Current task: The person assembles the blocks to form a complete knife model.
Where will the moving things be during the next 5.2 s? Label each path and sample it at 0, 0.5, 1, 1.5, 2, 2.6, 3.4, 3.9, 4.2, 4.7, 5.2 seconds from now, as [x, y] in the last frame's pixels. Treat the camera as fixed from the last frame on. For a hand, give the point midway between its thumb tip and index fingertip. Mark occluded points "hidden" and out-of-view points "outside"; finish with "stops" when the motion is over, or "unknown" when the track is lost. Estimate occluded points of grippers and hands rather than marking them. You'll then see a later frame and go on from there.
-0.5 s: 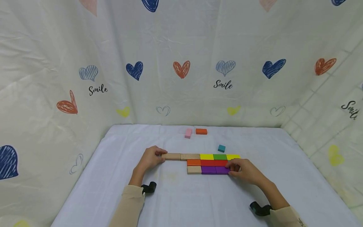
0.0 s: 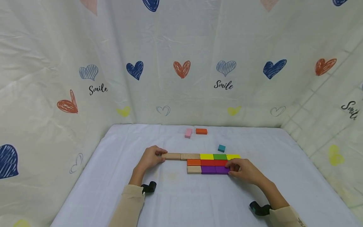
orange rectangular block: [201, 131] [201, 131] [201, 131] [201, 131] [202, 133] [204, 137] [207, 163] [200, 175] [196, 177] stops
right hand: [232, 172] [224, 152] [209, 132] [208, 131] [207, 133] [210, 138] [212, 165] [205, 176] [202, 179] stops

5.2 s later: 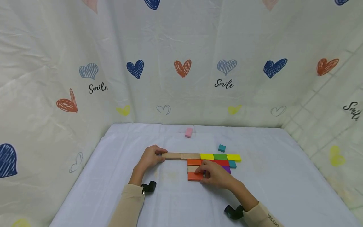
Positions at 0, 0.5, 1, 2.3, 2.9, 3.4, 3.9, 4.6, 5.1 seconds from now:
pink rectangular block: [189, 133] [189, 133] [189, 133] [189, 133] [189, 134] [191, 138] [193, 137] [198, 137] [205, 148]
right hand: [202, 179] [202, 179] [207, 159] [196, 131] [192, 131] [196, 138] [199, 137] [205, 138] [212, 148]

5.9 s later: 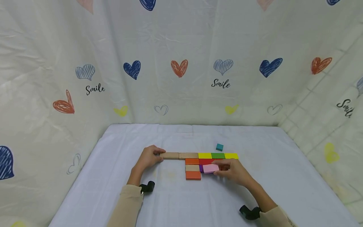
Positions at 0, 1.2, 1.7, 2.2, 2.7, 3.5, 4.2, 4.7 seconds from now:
pink rectangular block: [211, 168] [209, 176] stops
right hand: [218, 169] [217, 177] [216, 177] [222, 161] [228, 145] [225, 147] [226, 145] [227, 149]

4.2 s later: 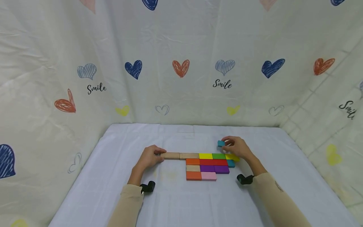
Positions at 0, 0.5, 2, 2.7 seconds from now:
small teal square block: [221, 144] [223, 148] [221, 175] [220, 176]
right hand: [227, 145] [228, 149] [226, 177] [226, 178]

